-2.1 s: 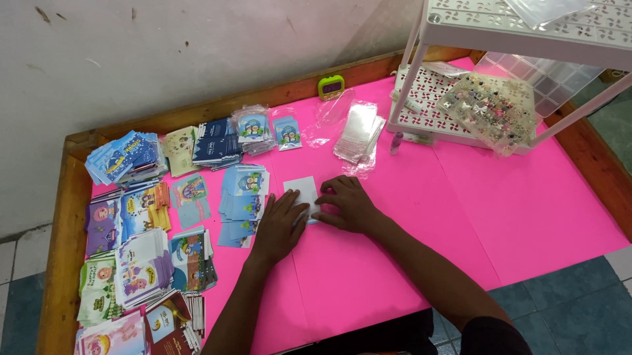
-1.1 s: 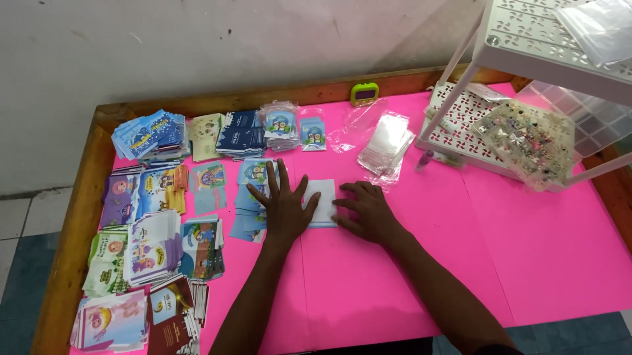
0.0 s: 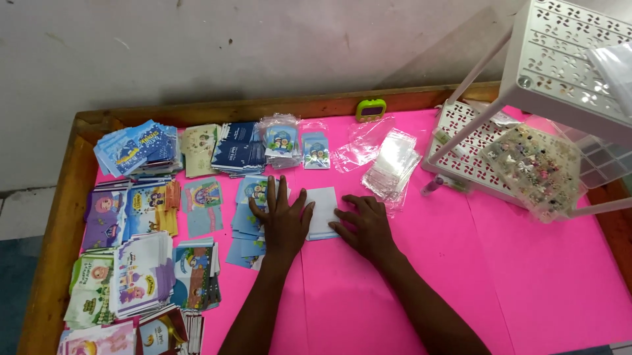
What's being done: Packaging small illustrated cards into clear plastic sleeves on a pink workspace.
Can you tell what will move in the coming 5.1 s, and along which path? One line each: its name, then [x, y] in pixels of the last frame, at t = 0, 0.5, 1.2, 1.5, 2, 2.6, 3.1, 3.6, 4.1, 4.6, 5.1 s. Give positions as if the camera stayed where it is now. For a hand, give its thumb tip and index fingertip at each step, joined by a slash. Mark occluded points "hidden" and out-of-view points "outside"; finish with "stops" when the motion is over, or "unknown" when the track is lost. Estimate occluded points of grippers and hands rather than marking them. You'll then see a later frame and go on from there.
blue illustrated card with white back: [321, 213] [323, 220] [325, 231] [329, 230] [325, 240] [332, 211] [329, 217] stops
clear plastic sleeve: [354, 155] [354, 155] [354, 155] [354, 155] [354, 155] [354, 155] [354, 155] [354, 155] [354, 155] [350, 161] [339, 187]
left hand: [312, 202]/[304, 193] [319, 214]/[314, 202] [322, 229]/[320, 227] [327, 232]/[318, 236] [329, 238]/[328, 222] [318, 215]/[323, 209] [329, 225]/[330, 218] [327, 225]/[331, 218] [333, 227]/[334, 217] [328, 221]/[330, 213] [329, 221]/[327, 203]
right hand: [335, 223]/[337, 212] [334, 223]/[337, 211] [340, 232]/[339, 218] [352, 227]/[340, 216] [336, 236]/[336, 218] [345, 220]/[341, 219] [353, 211]/[350, 209] [374, 196]/[379, 182] [342, 218]/[338, 211] [335, 199]/[341, 188] [335, 209]/[334, 204]

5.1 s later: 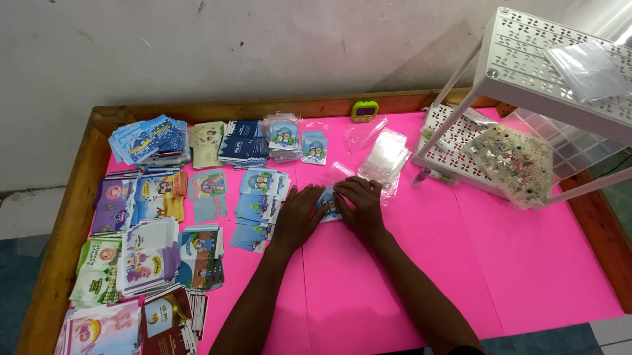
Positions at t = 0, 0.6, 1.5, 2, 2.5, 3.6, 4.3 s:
blue illustrated card with white back: [329, 204] [328, 203] [334, 207] [334, 193] [347, 177] [335, 195] [330, 199]
clear plastic sleeve: [338, 177] [308, 196] [317, 212] [314, 194] [308, 191] [323, 209] [324, 207]
left hand: [329, 205]/[326, 190] [299, 186]/[306, 185] [317, 204]/[324, 204] [311, 192]/[316, 193] [308, 191]/[284, 163] [322, 214]/[311, 173] [322, 210]/[313, 171]
right hand: [334, 195]/[333, 191] [331, 201]/[336, 179] [337, 197]/[344, 190] [348, 185]/[347, 183] [359, 178]/[359, 175] [345, 189]/[346, 184] [341, 195]/[340, 185]

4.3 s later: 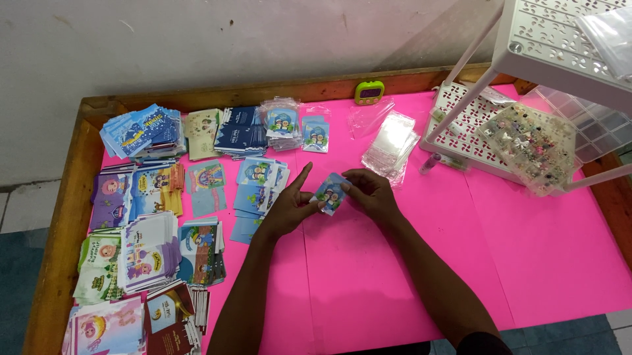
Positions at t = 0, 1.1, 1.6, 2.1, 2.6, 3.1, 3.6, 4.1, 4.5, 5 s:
blue illustrated card with white back: [331, 193] [321, 193] [324, 186] [313, 147] [316, 135] stops
clear plastic sleeve: [325, 201] [321, 193] [326, 183] [314, 142] [316, 130] stops
blue illustrated card with white back: hidden hidden hidden hidden [258, 186] [258, 186] [258, 186] [256, 181] [263, 183] [324, 185]
left hand: [323, 204]/[312, 163] [320, 201]/[307, 162] [313, 190]/[313, 169] [314, 161]/[316, 141] [330, 162]/[323, 145] [341, 168]/[330, 147] [351, 211]/[345, 190] [287, 190]/[268, 179] [286, 193]/[278, 187] [321, 195]/[323, 194]
right hand: [342, 187]/[341, 177] [333, 197]/[334, 180] [341, 189]/[348, 164] [343, 185]/[350, 162] [342, 183]/[346, 164] [345, 182]/[346, 166] [364, 171]/[366, 158] [354, 176]/[362, 160] [352, 177]/[359, 163] [329, 198]/[326, 189]

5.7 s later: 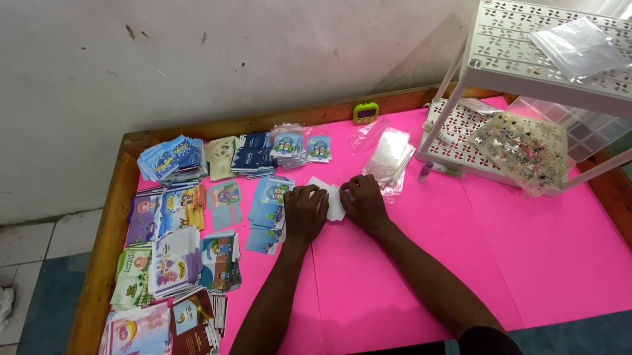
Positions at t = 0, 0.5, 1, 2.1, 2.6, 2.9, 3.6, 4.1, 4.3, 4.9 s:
small purple glue stick: [425, 172] [425, 172] [425, 172] [424, 172] [391, 169] [374, 180] [354, 189] [351, 191] [351, 200] [335, 222]
left hand: [328, 194]/[325, 193] [329, 197]/[327, 197] [330, 197]/[326, 196] [331, 203]/[328, 198] [331, 208]/[328, 199] stops
right hand: [343, 190]/[344, 189] [340, 188]/[342, 185] [340, 189]/[342, 183] [413, 176]/[433, 167] [382, 173]/[400, 162] [367, 179]/[375, 172] [343, 194]/[350, 185] [346, 196]/[347, 185] [345, 205]/[347, 197] [330, 228]/[330, 219]

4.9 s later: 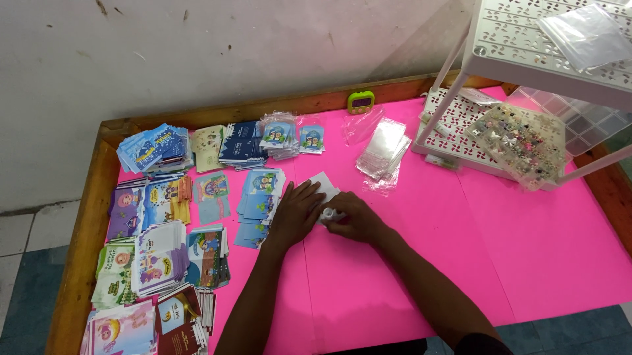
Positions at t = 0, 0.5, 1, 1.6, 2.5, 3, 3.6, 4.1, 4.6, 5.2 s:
small purple glue stick: [328, 215] [346, 190] [347, 193] [340, 205] [345, 186] [328, 215] [418, 152] [414, 159] stops
right hand: [323, 222]/[322, 213] [338, 197]/[339, 186] [339, 199]/[342, 191] [334, 212]/[334, 201] [337, 191]/[338, 182] [323, 221]/[325, 213] [407, 153]/[423, 148] [397, 161]/[435, 146] [346, 197]/[346, 193] [343, 199]/[337, 194]

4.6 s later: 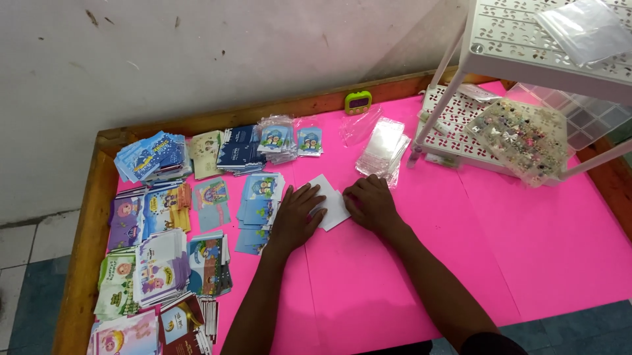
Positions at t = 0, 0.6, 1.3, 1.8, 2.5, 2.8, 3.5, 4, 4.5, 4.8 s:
right hand: [346, 199]/[346, 195] [343, 201]/[336, 195] [346, 204]/[341, 202] [338, 211]/[343, 206] [331, 215]/[343, 217] [336, 200]/[333, 184] [346, 199]/[332, 180] [337, 189]/[328, 173] [338, 191]/[334, 172] [339, 189]/[334, 184]

